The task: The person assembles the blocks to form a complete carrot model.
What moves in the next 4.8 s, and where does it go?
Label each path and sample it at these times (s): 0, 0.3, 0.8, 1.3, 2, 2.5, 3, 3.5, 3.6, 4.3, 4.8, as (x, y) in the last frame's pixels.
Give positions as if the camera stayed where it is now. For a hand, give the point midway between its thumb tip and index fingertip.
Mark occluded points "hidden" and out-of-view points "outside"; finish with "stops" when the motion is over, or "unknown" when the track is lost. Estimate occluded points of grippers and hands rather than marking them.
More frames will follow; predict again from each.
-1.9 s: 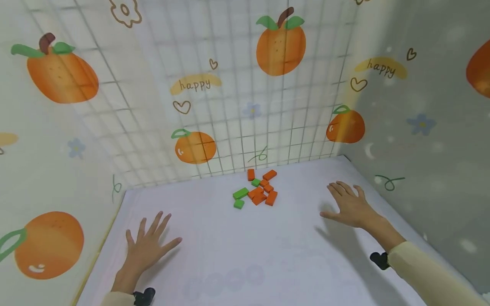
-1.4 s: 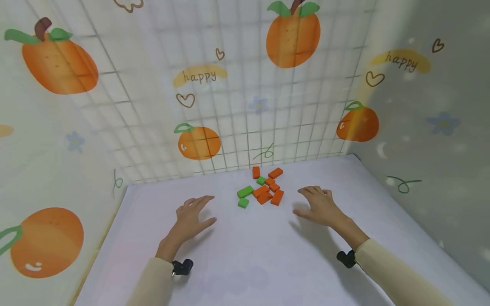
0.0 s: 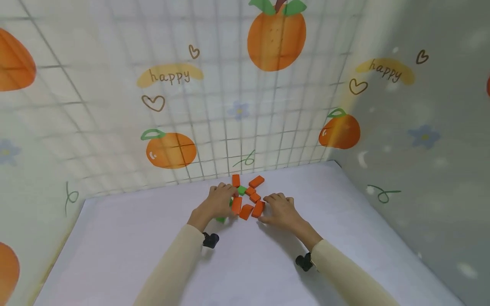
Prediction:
orange rectangular block: (237, 205) (225, 226) (212, 242) stops
orange rectangular block: (258, 209) (258, 208) (258, 208) (258, 205) (226, 238) (222, 240) stops
left hand: (235, 208) (224, 226) (211, 242) stops
right hand: (259, 210) (258, 207) (258, 208) (257, 205) (226, 237) (222, 240) (238, 203) (255, 180) (255, 181) (254, 181) (248, 191)

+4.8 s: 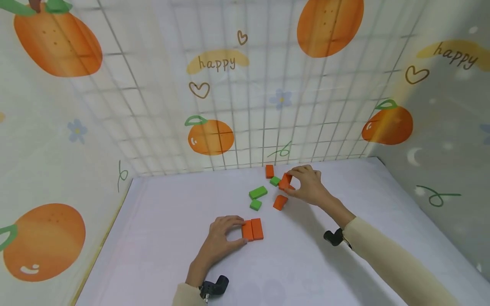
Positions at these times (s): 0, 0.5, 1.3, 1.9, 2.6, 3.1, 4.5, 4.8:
orange rectangular block: (286, 180) (273, 210) (267, 227) stops
small orange square block: (290, 189) (290, 189) (290, 189) (290, 189) (291, 189) (281, 201) (255, 245) (255, 245)
right hand: (284, 182) (272, 210) (265, 228) (280, 193) (290, 191) (281, 204) (259, 234) (276, 202)

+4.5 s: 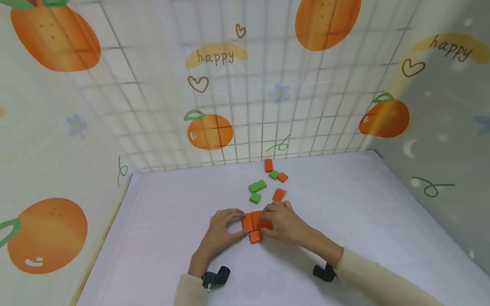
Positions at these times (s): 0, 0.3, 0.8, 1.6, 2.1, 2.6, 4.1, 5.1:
small orange square block: (283, 177) (283, 177) (283, 177) (286, 181) (280, 194) (271, 220) (265, 234) (265, 234)
right hand: (259, 226) (275, 195) (282, 177) (284, 182) (280, 198) (271, 223) (271, 210) (269, 169)

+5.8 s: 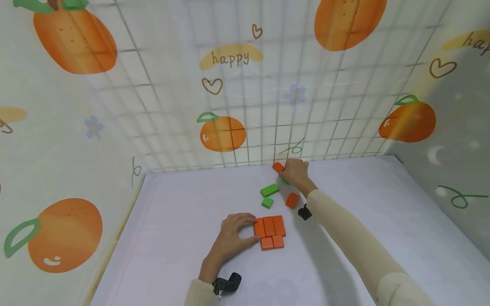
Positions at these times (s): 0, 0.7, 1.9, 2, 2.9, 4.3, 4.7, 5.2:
orange rectangular block: (279, 168) (277, 183) (278, 254) stops
orange triangular block: (292, 201) (292, 201) (292, 201) (292, 201) (293, 202) (297, 205) (294, 213) (283, 250)
right hand: (282, 174) (282, 187) (282, 252) (282, 253) (291, 200) (296, 207) (294, 216) (284, 251)

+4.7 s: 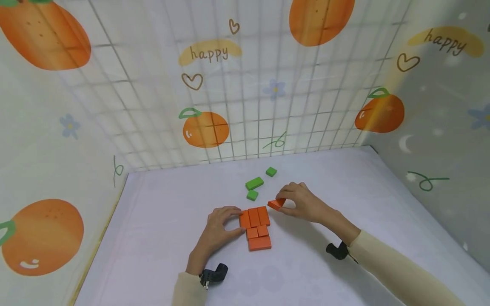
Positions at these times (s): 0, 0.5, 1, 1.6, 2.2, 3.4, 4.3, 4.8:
orange triangular block: (276, 204) (267, 239) (261, 250) stops
green rectangular block: (254, 183) (254, 183) (254, 183) (254, 183) (254, 183) (255, 197) (251, 203) (252, 204)
right hand: (277, 207) (267, 240) (259, 254) (262, 231) (259, 183) (259, 199) (256, 201) (256, 192)

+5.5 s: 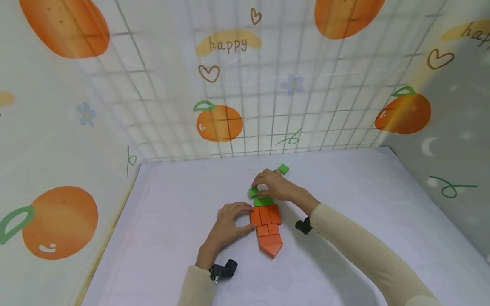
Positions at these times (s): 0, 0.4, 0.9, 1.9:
right hand: (254, 193) (254, 194) (249, 194) (282, 169)

